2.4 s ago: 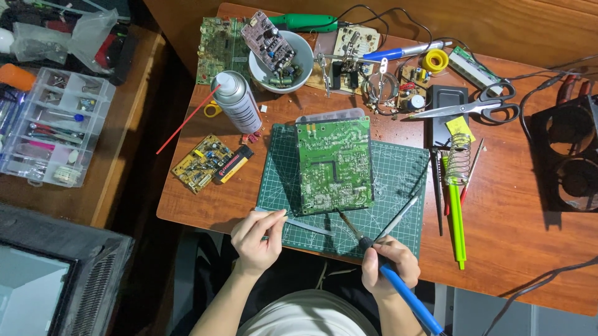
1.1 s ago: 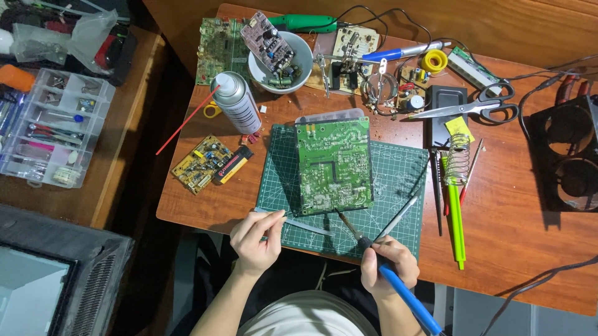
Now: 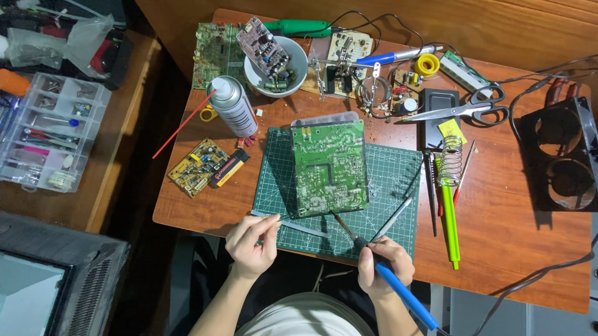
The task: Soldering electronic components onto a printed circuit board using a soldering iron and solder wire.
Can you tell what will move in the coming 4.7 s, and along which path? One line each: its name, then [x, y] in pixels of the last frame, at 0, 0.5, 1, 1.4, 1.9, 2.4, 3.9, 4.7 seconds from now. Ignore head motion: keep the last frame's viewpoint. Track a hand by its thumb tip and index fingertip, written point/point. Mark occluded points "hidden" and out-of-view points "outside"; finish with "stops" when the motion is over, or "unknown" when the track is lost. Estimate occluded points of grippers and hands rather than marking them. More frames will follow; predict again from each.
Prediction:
blue-handled soldering iron: [382, 271] [381, 269] [386, 275] [366, 272] [361, 271] [361, 270] [360, 271] [356, 273]
right hand: [367, 250]/[371, 249] [366, 249]/[371, 248] [372, 252]/[375, 254] [353, 252]/[354, 251] [345, 251]/[349, 251] [343, 251]/[349, 250] [344, 252]/[349, 251] [338, 256]/[344, 255]

